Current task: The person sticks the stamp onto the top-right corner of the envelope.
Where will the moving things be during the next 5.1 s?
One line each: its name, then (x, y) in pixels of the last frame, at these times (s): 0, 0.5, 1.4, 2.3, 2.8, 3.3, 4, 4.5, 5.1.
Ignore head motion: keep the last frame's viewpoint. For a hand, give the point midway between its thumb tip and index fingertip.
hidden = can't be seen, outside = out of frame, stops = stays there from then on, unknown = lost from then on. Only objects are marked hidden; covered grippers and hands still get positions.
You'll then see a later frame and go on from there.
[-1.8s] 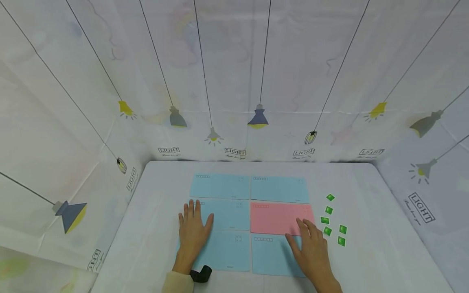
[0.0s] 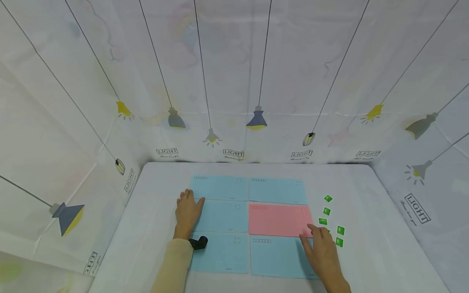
right hand: (309, 228) (312, 226) (332, 226) (331, 231) (331, 231) (332, 231) (336, 231) stops

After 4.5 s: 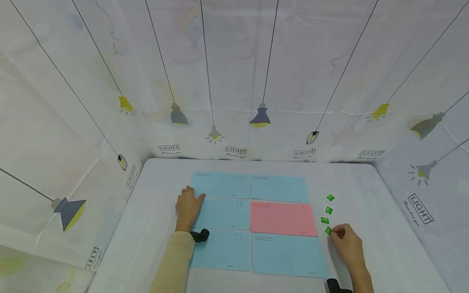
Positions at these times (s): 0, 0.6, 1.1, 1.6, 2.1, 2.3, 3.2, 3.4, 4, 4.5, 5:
green postage stamp: (328, 231) (330, 230) (327, 230) (326, 227) (328, 225) (327, 224) (319, 219) (317, 215) (303, 203) (280, 192) (259, 183)
right hand: (339, 231) (339, 229) (335, 228) (335, 226) (337, 224) (335, 222) (328, 217) (325, 214) (310, 202) (286, 188) (266, 180)

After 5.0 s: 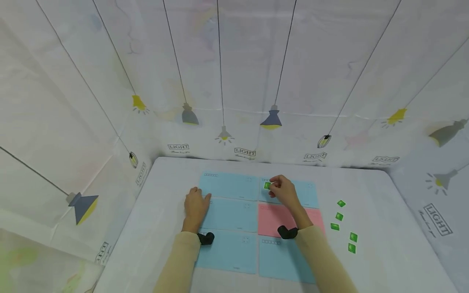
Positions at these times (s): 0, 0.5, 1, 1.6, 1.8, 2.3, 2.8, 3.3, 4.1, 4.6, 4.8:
green postage stamp: (267, 186) (253, 179) (246, 180) stops
right hand: (275, 183) (260, 177) (254, 177) (253, 176) (253, 175) (251, 178) (249, 179) (251, 177) (269, 172) (285, 173) (290, 175)

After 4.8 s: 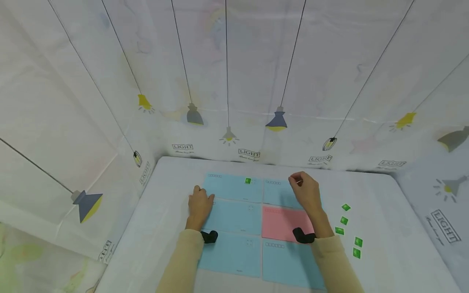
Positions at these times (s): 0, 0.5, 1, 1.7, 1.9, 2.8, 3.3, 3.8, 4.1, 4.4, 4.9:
right hand: (295, 177) (312, 183) (334, 193) (348, 214) (350, 220) (345, 228) (345, 227) (346, 226) (349, 227) stops

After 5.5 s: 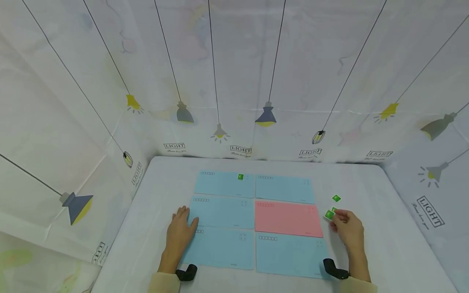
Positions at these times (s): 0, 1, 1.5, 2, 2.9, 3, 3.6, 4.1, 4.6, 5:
green postage stamp: (330, 215) (316, 208) (297, 202) (273, 198) (248, 200) (247, 199) (238, 202) stops
right hand: (339, 213) (325, 204) (305, 198) (281, 194) (256, 196) (254, 196) (246, 198) stops

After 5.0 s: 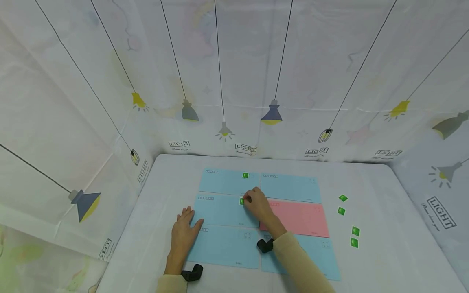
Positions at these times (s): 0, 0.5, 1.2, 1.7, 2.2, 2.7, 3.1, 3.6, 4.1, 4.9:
right hand: (249, 199) (249, 200) (254, 197) (265, 196) (281, 197) (297, 201) (314, 205) (337, 205) (349, 208) (347, 209)

